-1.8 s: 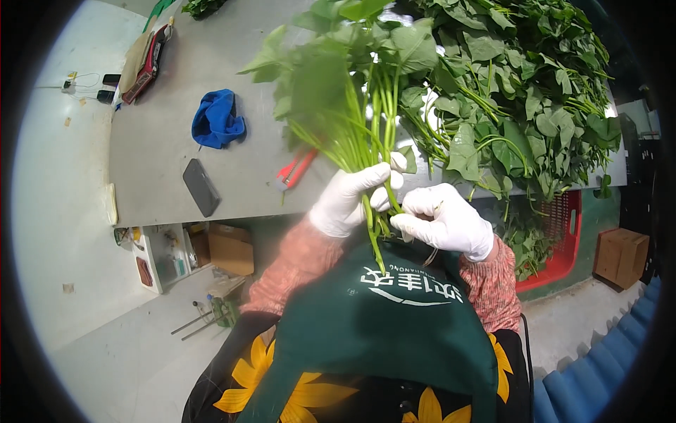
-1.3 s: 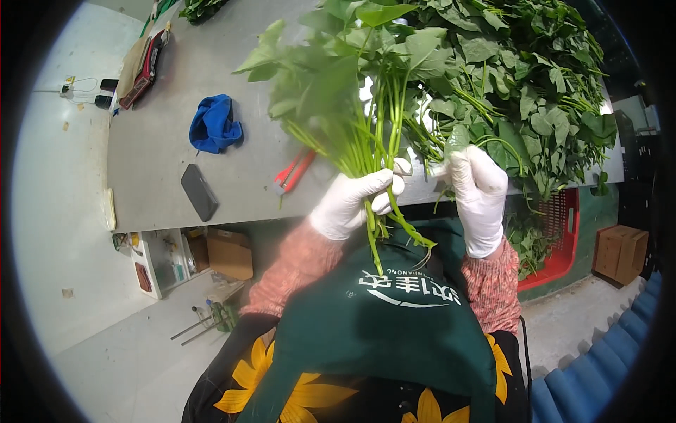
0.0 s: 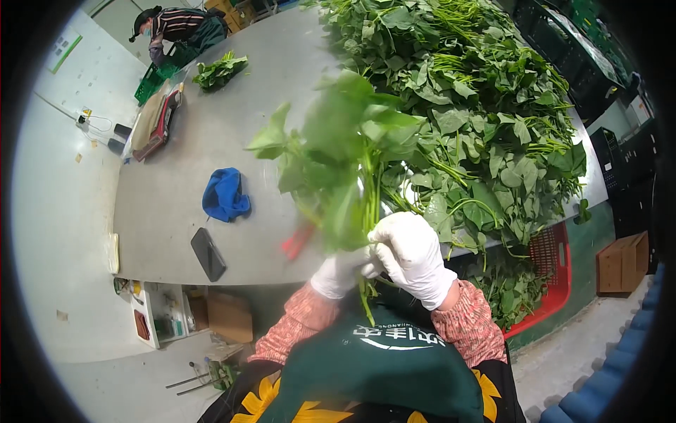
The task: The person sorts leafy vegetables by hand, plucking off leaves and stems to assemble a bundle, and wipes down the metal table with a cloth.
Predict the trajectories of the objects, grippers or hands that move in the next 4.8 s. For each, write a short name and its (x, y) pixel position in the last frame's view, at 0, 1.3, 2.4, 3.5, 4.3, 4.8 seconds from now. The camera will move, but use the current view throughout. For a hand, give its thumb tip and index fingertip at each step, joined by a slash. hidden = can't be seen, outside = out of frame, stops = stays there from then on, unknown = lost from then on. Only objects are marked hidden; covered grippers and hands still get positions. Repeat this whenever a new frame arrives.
bundle of leafy green stems: (343, 174) (270, 180) (302, 165) (278, 176) (306, 193) (312, 189)
leafy green sprig: hidden (441, 166) (441, 166) (462, 146) (369, 218) (354, 218)
left hand: (377, 254)/(382, 247) (342, 231)/(346, 233) (359, 226)/(367, 222) (336, 208)/(349, 211) (383, 228)/(393, 222) (383, 239)/(396, 226)
right hand: (379, 244)/(380, 233) (542, 205)/(506, 198) (392, 302)/(377, 288) (498, 181)/(498, 174) (420, 244)/(427, 239) (417, 241)/(418, 240)

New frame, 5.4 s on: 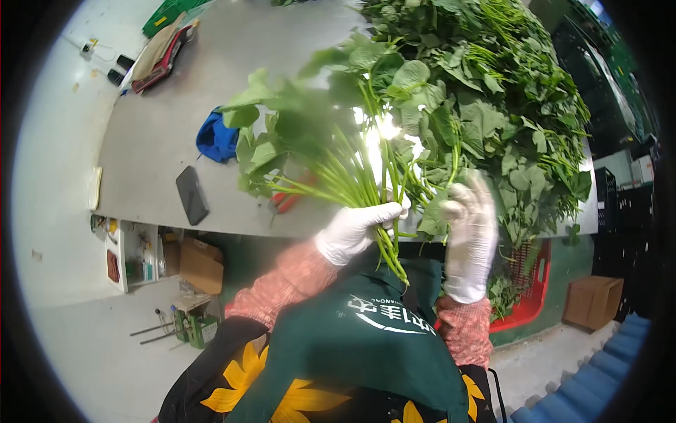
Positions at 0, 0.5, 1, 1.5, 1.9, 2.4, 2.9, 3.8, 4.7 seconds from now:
bundle of leafy green stems: (333, 148) (326, 144) (324, 140) (259, 126) (297, 123) (317, 129) (320, 135) (282, 144) (304, 140)
leafy green sprig: hidden hidden (417, 175) (411, 177) (464, 167) (469, 163) (385, 177) (355, 161) hidden
left hand: (396, 204)/(402, 196) (389, 198)/(397, 193) (386, 190)/(387, 187) (343, 176)/(349, 165) (355, 176)/(362, 177) (372, 182)/(378, 185) (378, 174)/(389, 173) (354, 175)/(365, 159) (365, 180)/(369, 175)
right hand: (482, 200)/(478, 174) (428, 202)/(429, 191) (469, 222)/(467, 226) (418, 203)/(428, 189) (477, 187)/(473, 186) (450, 187)/(442, 181) (458, 210)/(444, 208) (392, 220)/(393, 216) (402, 209)/(405, 205)

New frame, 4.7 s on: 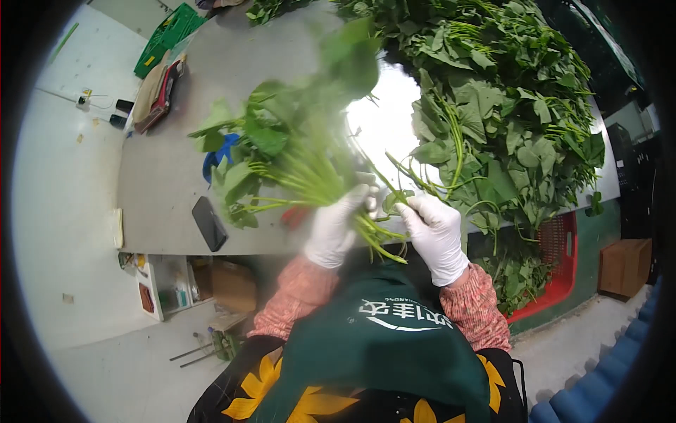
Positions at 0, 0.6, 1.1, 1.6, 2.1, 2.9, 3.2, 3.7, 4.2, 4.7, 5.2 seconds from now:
bundle of leafy green stems: (294, 159) (308, 154) (274, 155) (288, 149) (305, 147) (291, 154) (321, 152) (311, 155) (316, 142) (247, 145) (231, 170)
thin stem with small leaves: (414, 177) (414, 177) (427, 186) (523, 151) hidden hidden hidden hidden hidden hidden hidden
leafy sprig with curved stem: (457, 137) (457, 137) (457, 137) (457, 137) (457, 137) (469, 134) (375, 171) hidden hidden hidden hidden
left hand: (361, 187)/(364, 180) (373, 193)/(377, 191) (358, 190)/(367, 184) (353, 193)/(353, 185) (365, 194)/(367, 186) (356, 194)/(358, 186) (383, 208)/(388, 199) (361, 190)/(369, 185) (384, 200)/(393, 197) (324, 178)/(341, 178) (286, 185)/(294, 187)
right hand: (403, 209)/(406, 204) (393, 212)/(394, 219) (442, 180)/(455, 178) (509, 182)/(508, 175) (540, 219)/(553, 204) (447, 182)/(454, 183) (395, 218)/(399, 211) (467, 232)/(470, 217) (396, 233)/(398, 225) (393, 218)/(393, 204) (375, 96)/(371, 92)

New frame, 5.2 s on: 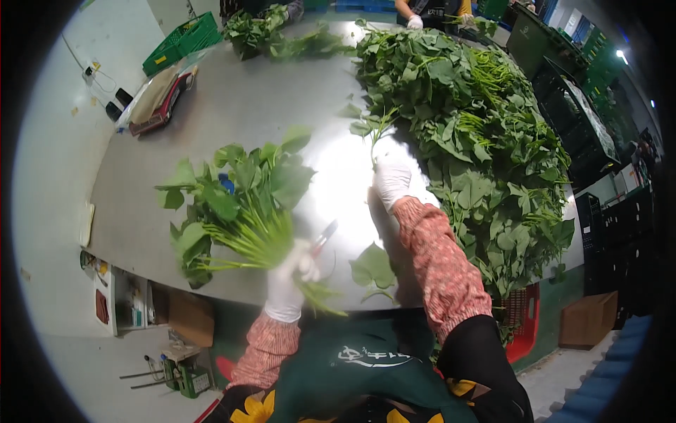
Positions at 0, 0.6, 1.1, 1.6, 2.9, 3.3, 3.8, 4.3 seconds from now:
bundle of leafy green stems: (245, 217) (292, 204) (320, 213) (361, 216) (349, 220) (351, 219) (353, 228) (330, 253)
long-stemmed leafy sprig: (377, 129) (412, 149) hidden hidden hidden hidden hidden hidden
left hand: (298, 245)/(306, 248) (345, 235)/(348, 235) (375, 258)/(374, 256) (405, 273)/(409, 266) (394, 272)/(399, 269) (397, 274)/(399, 279) (391, 292)/(396, 277) (387, 289)/(393, 276)
right hand: (381, 169)/(377, 165) (435, 215)/(441, 213) (434, 292)/(435, 289) (426, 288)/(423, 279) (415, 294)/(415, 288) (413, 289)/(416, 273) (416, 286)/(413, 267) (412, 296)/(405, 274)

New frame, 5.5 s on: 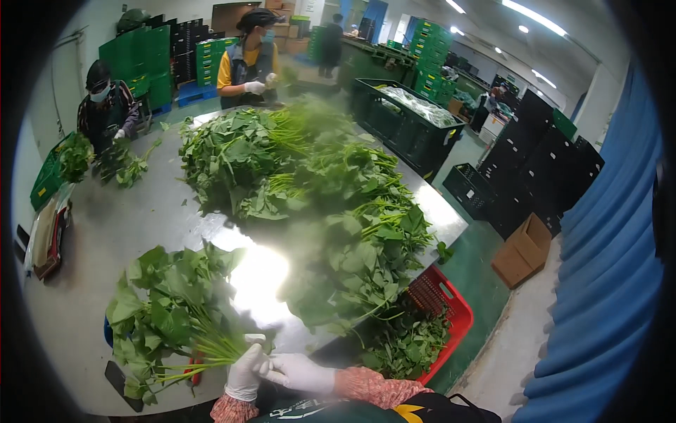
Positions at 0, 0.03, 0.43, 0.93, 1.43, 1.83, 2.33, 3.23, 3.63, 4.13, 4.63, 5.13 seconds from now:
bundle of leafy green stems: (185, 323) (186, 322) (186, 323) (187, 323) (163, 335) (169, 328) stops
left hand: (255, 345)/(261, 339) (257, 346)/(262, 340) (255, 346)/(263, 345) (257, 347)/(262, 344) (221, 345)/(224, 342) (233, 345)/(239, 342) (238, 345)/(244, 342) (239, 344)/(246, 343) (240, 344)/(246, 342) (239, 345)/(247, 344) (241, 345)/(249, 345) (244, 344)/(253, 342)
right hand: (262, 374)/(266, 372) (262, 374)/(266, 372) (263, 375)/(262, 371) (264, 378)/(264, 373) (282, 315)/(279, 286) (288, 315)/(287, 291) stops

